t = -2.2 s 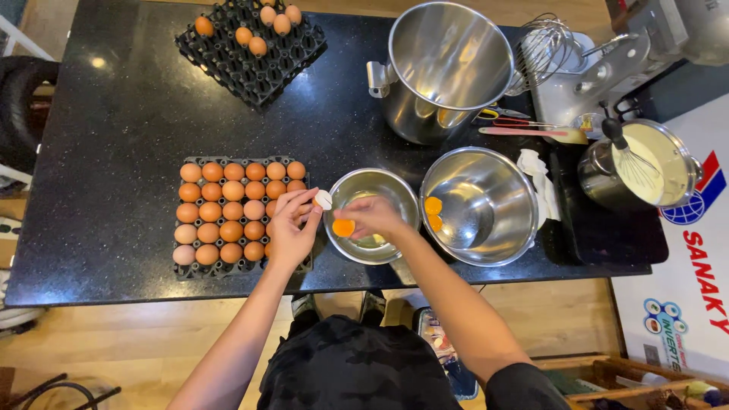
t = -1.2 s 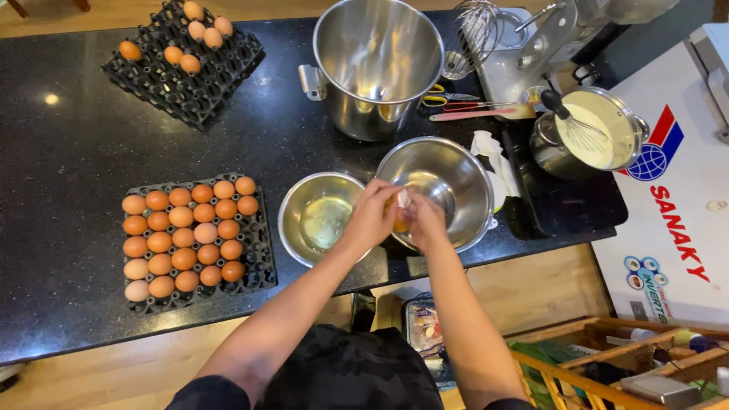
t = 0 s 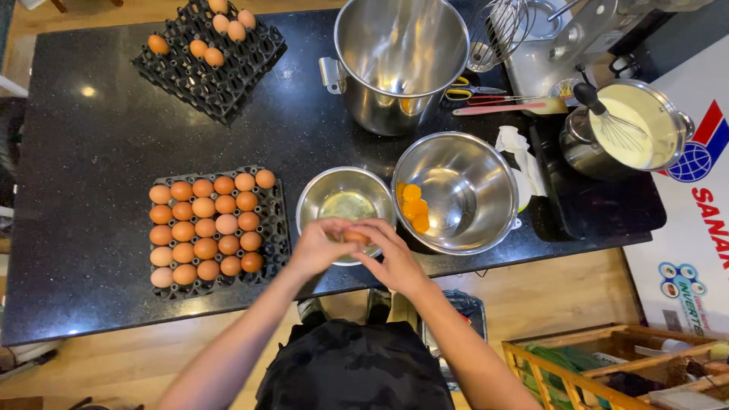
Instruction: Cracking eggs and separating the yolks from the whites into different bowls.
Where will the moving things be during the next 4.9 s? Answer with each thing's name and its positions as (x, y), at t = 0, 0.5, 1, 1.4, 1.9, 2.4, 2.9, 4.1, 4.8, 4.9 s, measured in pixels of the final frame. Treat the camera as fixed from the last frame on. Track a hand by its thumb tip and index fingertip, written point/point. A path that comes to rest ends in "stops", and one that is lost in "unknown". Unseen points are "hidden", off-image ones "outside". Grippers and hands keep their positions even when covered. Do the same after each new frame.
brown egg: (355, 236) (375, 233) (354, 228) (352, 222) (352, 222) (352, 222) (351, 224) (347, 221) stops
left hand: (357, 248)/(354, 230) (329, 243)/(310, 224) (345, 237)/(349, 217) (347, 234)/(346, 215) (349, 235)/(346, 216) (349, 232)/(346, 215) (345, 235)/(343, 217) (341, 232)/(340, 211) stops
right hand: (357, 254)/(358, 225) (373, 247)/(368, 227) (357, 226)/(358, 218) (347, 236)/(350, 213) (347, 239)/(347, 213) (346, 237)/(348, 210) (349, 236)/(349, 211) (344, 232)/(344, 212) stops

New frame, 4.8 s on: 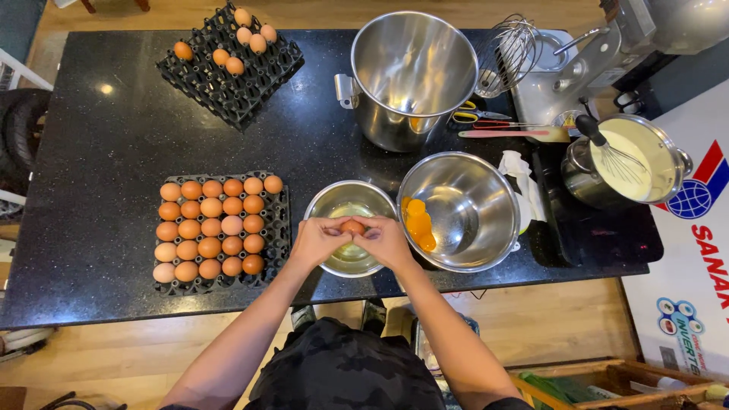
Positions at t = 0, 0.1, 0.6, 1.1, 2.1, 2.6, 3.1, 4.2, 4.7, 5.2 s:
brown egg: (352, 227) (352, 228) (353, 228) (350, 229) (343, 217) (357, 213) (367, 207) (353, 205) (360, 200) (344, 204)
left hand: (350, 236)/(349, 219) (350, 235)/(347, 218) (348, 236)/(349, 218) (340, 233)/(343, 220) (334, 224)/(339, 207) (340, 218)/(351, 202) (333, 202)/(342, 185) (338, 210)/(347, 194) (330, 204)/(336, 188) (330, 209)/(336, 194)
right hand: (351, 239)/(352, 218) (352, 238)/(352, 216) (351, 238)/(355, 216) (358, 230)/(356, 216) (369, 221)/(373, 206) (367, 224)/(364, 204) (372, 217)/(375, 199) (362, 217)/(365, 196) (365, 214)/(368, 192) (355, 216)/(357, 193)

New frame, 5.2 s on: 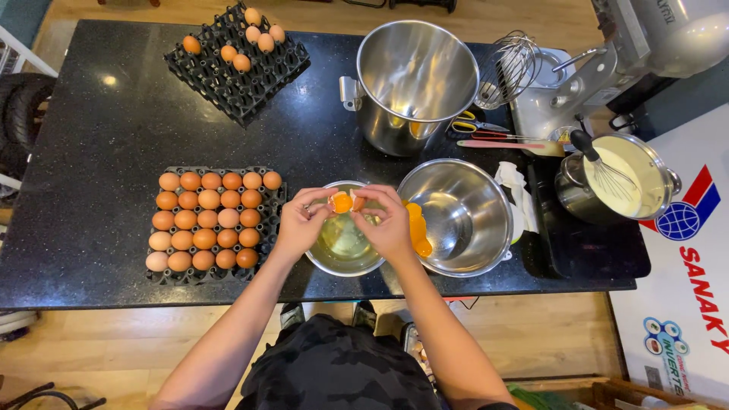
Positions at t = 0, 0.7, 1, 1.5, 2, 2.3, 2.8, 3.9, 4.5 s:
brown egg: (343, 203) (349, 204) (357, 201) (354, 198) (348, 209) (345, 210) (330, 209) (365, 200) (429, 216)
left hand: (328, 207)/(335, 193) (333, 207)/(344, 192) (327, 203)/(335, 188) (327, 204)/(334, 190) (327, 213)/(334, 199) (330, 216)/(337, 201) (320, 208)/(328, 198) (326, 210)/(332, 198) (376, 211)/(385, 198)
right hand: (353, 215)/(356, 193) (360, 217)/(360, 195) (363, 212)/(365, 192) (362, 207)/(363, 189) (359, 216)/(359, 198) (351, 219)/(354, 197) (362, 225)/(362, 205) (368, 215)/(373, 193) (425, 224)/(427, 211)

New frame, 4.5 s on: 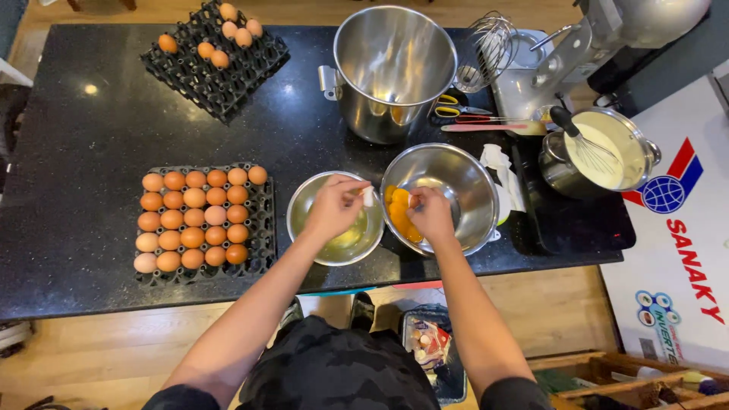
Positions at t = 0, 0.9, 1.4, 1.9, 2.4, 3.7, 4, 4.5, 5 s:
brown egg: (257, 175) (266, 168) (351, 229) (365, 228) (351, 223) (335, 211) (326, 205) (336, 201) (355, 198)
left hand: (360, 198)/(368, 183) (260, 187)/(263, 162) (348, 242)/(347, 226) (327, 228)/(316, 212) (331, 234)/(328, 214) (325, 220)/(329, 206) (318, 213)/(322, 198) (326, 209)/(328, 185) (316, 189)/(319, 170)
right hand: (411, 210)/(412, 196) (472, 330)/(496, 313) (356, 250)/(368, 220) (368, 244)/(363, 223) (353, 237)/(351, 213) (349, 214)/(348, 198) (358, 209)/(355, 193) (354, 202)/(349, 194) (368, 196)/(362, 192)

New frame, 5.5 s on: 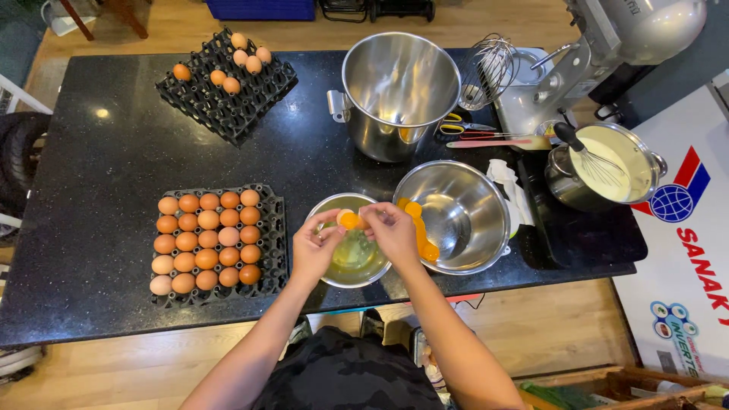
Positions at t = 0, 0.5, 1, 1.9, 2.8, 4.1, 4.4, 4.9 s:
brown egg: (349, 220) (343, 216) (360, 215) (407, 213) (504, 328) hidden hidden hidden
brown egg: (249, 197) (249, 197) (249, 197) (249, 197) (249, 197) (377, 258) (363, 241) (347, 233)
left hand: (343, 230)/(340, 213) (335, 224)/(334, 207) (334, 227)/(336, 208) (326, 233)/(325, 218) (320, 202)/(314, 178) (330, 253)/(319, 234) (351, 255)/(354, 234) (341, 240)/(339, 223)
right hand: (366, 210)/(363, 210) (368, 217)/(363, 211) (374, 209)/(364, 206) (419, 209)/(414, 206) (519, 330)/(504, 320) (372, 269)/(370, 245) (354, 246)/(365, 228) (342, 240)/(345, 224)

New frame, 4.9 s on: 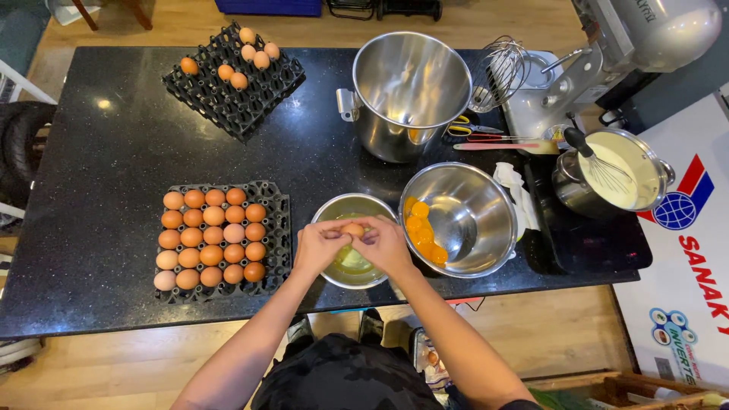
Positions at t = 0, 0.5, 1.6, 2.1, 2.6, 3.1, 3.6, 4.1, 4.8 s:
brown egg: (353, 230) (349, 231) (351, 218) (368, 220) (346, 214) (340, 221) (343, 224) (341, 226) (323, 225)
left hand: (349, 237)/(348, 220) (342, 235)/(342, 220) (347, 227)/(344, 209) (344, 208)/(340, 186) (345, 224)/(340, 210) (337, 230)/(333, 217) (338, 233)/(334, 219) (333, 232)/(329, 219) (315, 232)/(309, 220)
right hand: (351, 238)/(355, 221) (356, 236)/(357, 219) (370, 220)/(364, 211) (383, 218)/(374, 209) (383, 209)/(377, 201) (374, 237)/(372, 219) (377, 237)/(369, 220) (373, 240)/(365, 222) (340, 247)/(338, 229)

